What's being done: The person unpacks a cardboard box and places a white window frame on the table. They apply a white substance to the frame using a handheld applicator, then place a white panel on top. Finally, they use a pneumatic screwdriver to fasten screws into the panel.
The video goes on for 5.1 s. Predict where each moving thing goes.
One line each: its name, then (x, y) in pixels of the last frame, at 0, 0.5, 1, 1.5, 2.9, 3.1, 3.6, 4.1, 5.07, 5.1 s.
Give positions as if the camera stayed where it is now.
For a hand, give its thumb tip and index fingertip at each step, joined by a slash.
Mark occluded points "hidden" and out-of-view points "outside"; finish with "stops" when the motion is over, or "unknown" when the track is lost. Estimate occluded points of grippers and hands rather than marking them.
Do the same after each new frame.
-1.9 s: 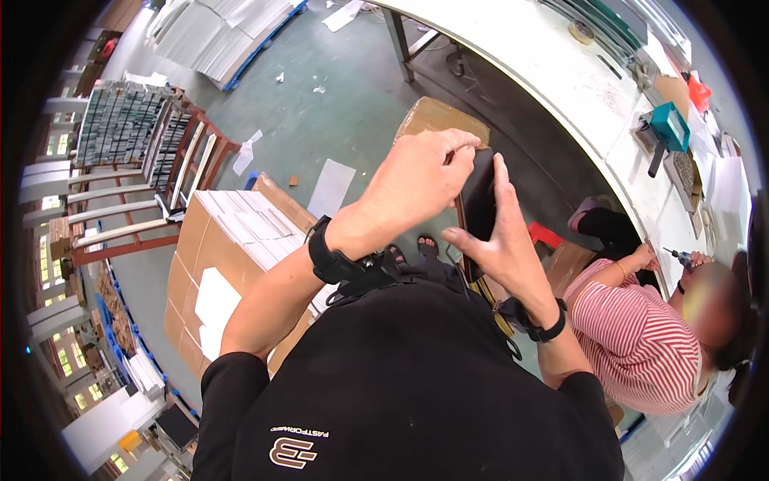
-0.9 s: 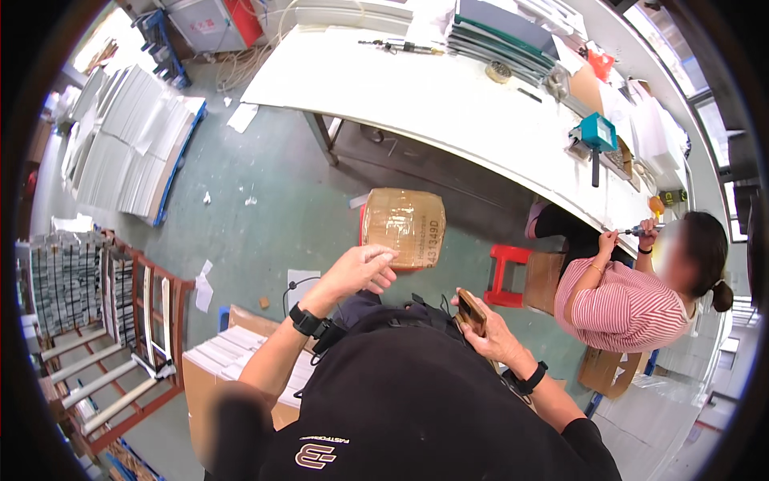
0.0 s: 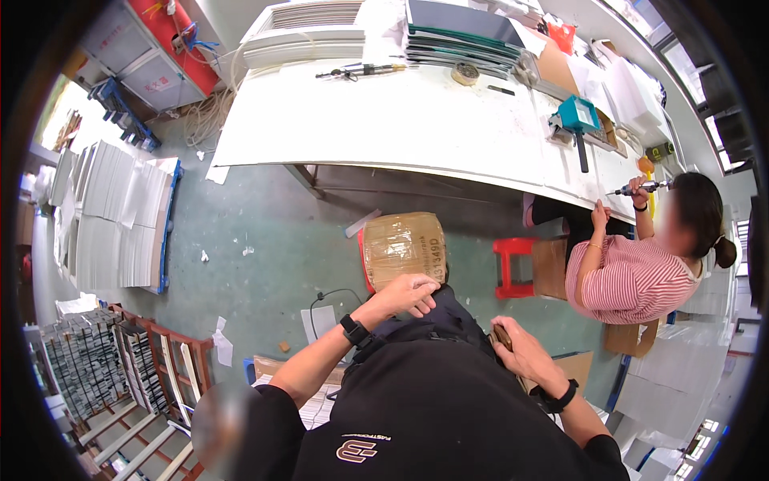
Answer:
smartphone in brown case: (502, 338) (530, 297) hidden hidden hidden hidden hidden hidden hidden hidden
white rectangular frame: (310, 17) (310, 17) (310, 17) (310, 17) (310, 17) (312, 21) (311, 5) (385, 88) (403, 128) (403, 128)
left hand: (433, 284)/(437, 288) (457, 257)/(457, 264) (531, 238)/(525, 243) (504, 199)/(500, 206) (370, 46)/(370, 37) (318, 45)/(319, 30) (322, 1)/outside (414, 144)/(431, 119) (427, 51)/(421, 29) (426, 50)/(420, 28)
right hand: (497, 345)/(497, 321) (527, 295)/(514, 287) (532, 281)/(514, 281) (488, 254)/(482, 259) (480, 177)/(479, 172) (472, 169)/(469, 156) (484, 186)/(483, 177) (502, 121)/(493, 125) (522, 53)/(520, 59) (521, 53)/(519, 58)

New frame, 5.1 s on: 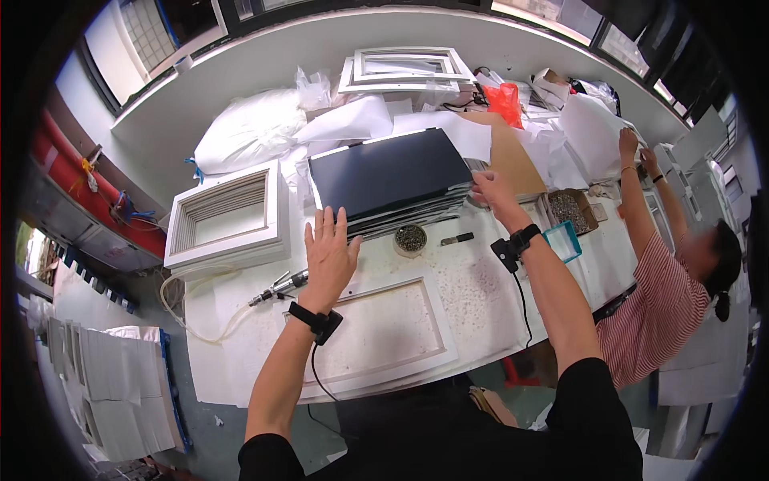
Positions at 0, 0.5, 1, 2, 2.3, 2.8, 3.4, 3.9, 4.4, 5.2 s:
dark-backed glass panel: (388, 172) (395, 158) (394, 181) (359, 342) (357, 337) (360, 326) stops
left hand: (356, 240)/(340, 210) (352, 237)/(340, 208) (316, 260)/(314, 230) (291, 367)/(285, 349) (291, 367)/(286, 349) (290, 368)/(285, 349) (287, 368)/(284, 349) (334, 381)/(333, 351) (407, 334)/(403, 285) (389, 354)/(383, 300)
right hand: (472, 172)/(472, 178) (476, 134)/(479, 143) (484, 161)/(476, 157) (440, 337)/(436, 333) (443, 331)/(437, 327) (445, 315)/(440, 312) (436, 312)/(454, 323) (447, 332)/(454, 334) (447, 334)/(450, 333) (465, 358)/(463, 344)

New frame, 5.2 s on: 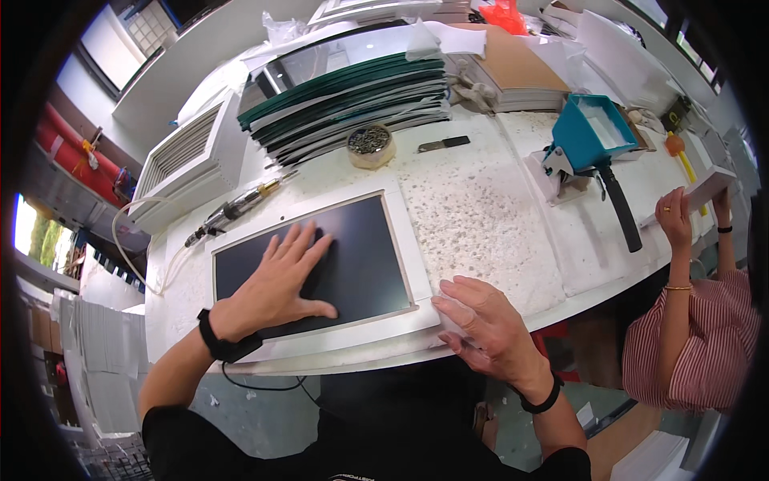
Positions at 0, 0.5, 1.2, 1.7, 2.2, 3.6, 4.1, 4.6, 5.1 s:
teal glue roller applicator: (591, 133) (588, 134) (599, 96) (490, 146) (432, 162) (249, 222) (289, 177) (428, 217) (299, 259)
left hand: (333, 319)/(324, 236) (483, 245)/(472, 163) (546, 193)/(519, 162) (262, 312)/(258, 271) (221, 324)/(205, 299) (225, 326)/(196, 295) (222, 323)/(198, 293) (218, 322)/(200, 293) (205, 322)/(193, 291)
right hand: (449, 331)/(438, 301) (594, 189)/(610, 189) (607, 148)/(617, 167) (520, 202)/(512, 153) (462, 194)/(449, 156) (261, 242)/(261, 229) (294, 211)/(299, 188) (463, 245)/(466, 222) (322, 284)/(315, 270)

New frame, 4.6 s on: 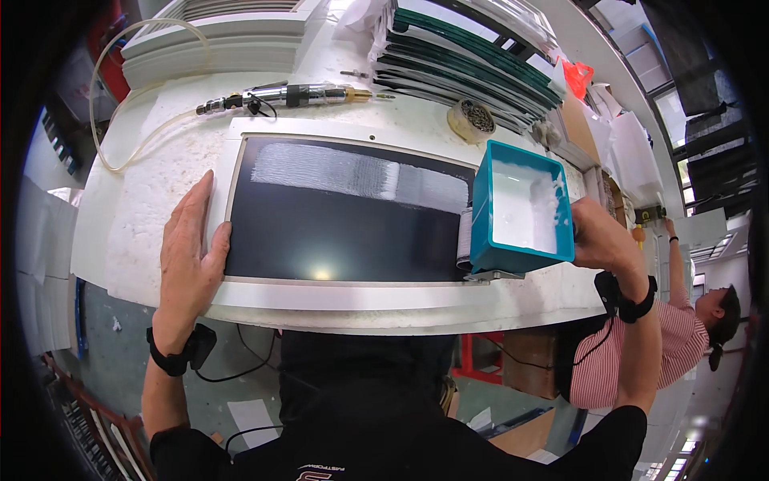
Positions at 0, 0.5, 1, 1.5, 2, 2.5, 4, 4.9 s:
teal glue roller applicator: (519, 213) (401, 193) (300, 123) (472, 172) (625, 179) (621, 198) (610, 204) (618, 210)
left hand: (220, 229)/(208, 178) (202, 223)/(201, 171) (220, 223)/(208, 170) (221, 234)/(209, 179) (207, 234)/(207, 186) (198, 239)/(201, 190) (193, 236)/(199, 189) (593, 156)/(591, 143)
right hand: (549, 248)/(555, 233) (449, 234)/(447, 216) (327, 183)/(327, 166) (488, 215)/(502, 202) (619, 216)/(622, 209) (614, 230)/(620, 228) (602, 233)/(608, 234) (551, 258)/(557, 253)

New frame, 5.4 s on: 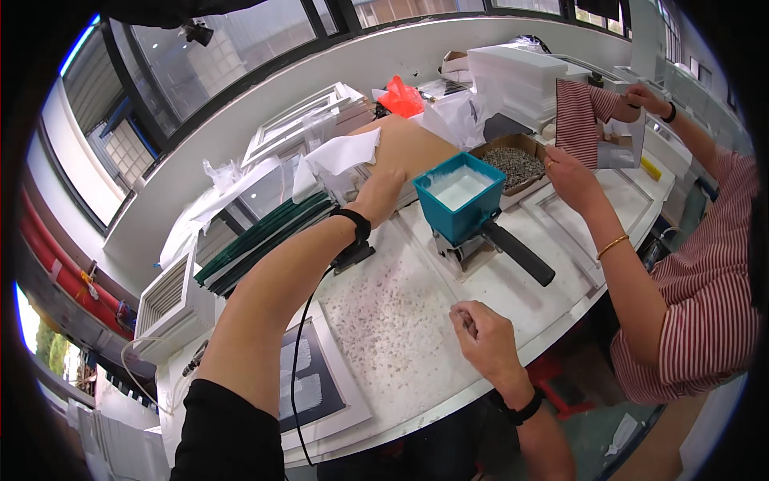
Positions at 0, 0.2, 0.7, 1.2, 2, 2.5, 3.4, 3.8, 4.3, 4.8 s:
white backing board with brown underside: (411, 147) (405, 146) (325, 78) (209, 299) (303, 451) (322, 370) (272, 386) (274, 387) (278, 386) (274, 392)
left hand: (396, 187)/(401, 181) (387, 185)/(393, 177) (266, 77)/(267, 73) (126, 370)/(135, 345) (214, 447)/(235, 441) (181, 417)/(188, 410) (217, 443)/(208, 439) (229, 452)/(219, 443) (232, 438)/(214, 399) (233, 444)/(213, 388)
right hand: (456, 316)/(459, 309) (450, 317)/(453, 311) (458, 316)/(459, 311) (468, 341)/(451, 312) (398, 396)/(388, 397) (320, 324)/(330, 285) (317, 307)/(324, 274) (315, 309)/(320, 275) (318, 318)/(324, 287) (311, 327)/(319, 296)

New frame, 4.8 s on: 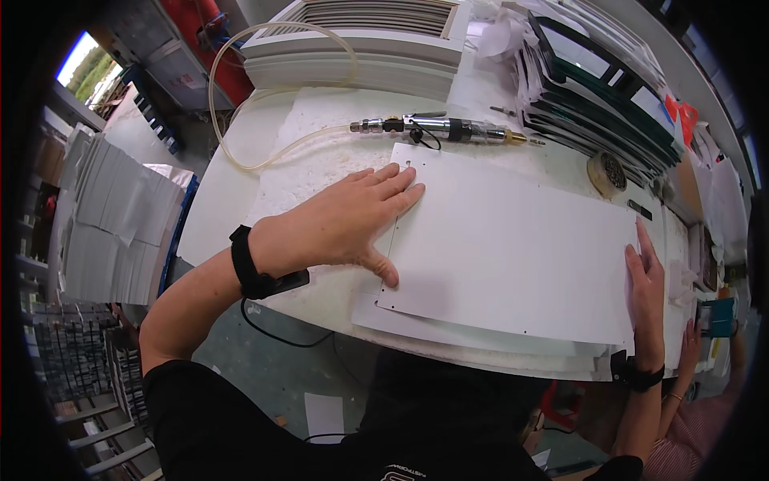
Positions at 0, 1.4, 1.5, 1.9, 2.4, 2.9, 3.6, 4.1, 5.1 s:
white backing board with brown underside: (511, 253) (557, 287) (559, 288) (575, 279) (555, 273) (516, 265) (506, 254) (496, 253) (488, 246)
left hand: (390, 286)/(415, 183) (544, 287)/(587, 218) (544, 288)/(586, 218) (544, 290)/(583, 217) (551, 284)/(551, 200) (440, 248)/(426, 165) (406, 285)/(418, 191) (406, 288)/(420, 191) (417, 287)/(435, 188)
right hand: (632, 248)/(635, 222) (588, 292)/(606, 246) (588, 302)/(606, 252) (584, 331)/(603, 275) (590, 335)/(607, 275) (593, 338)/(609, 274) (600, 339)/(614, 271) (586, 326)/(594, 233) (479, 179)/(463, 141)

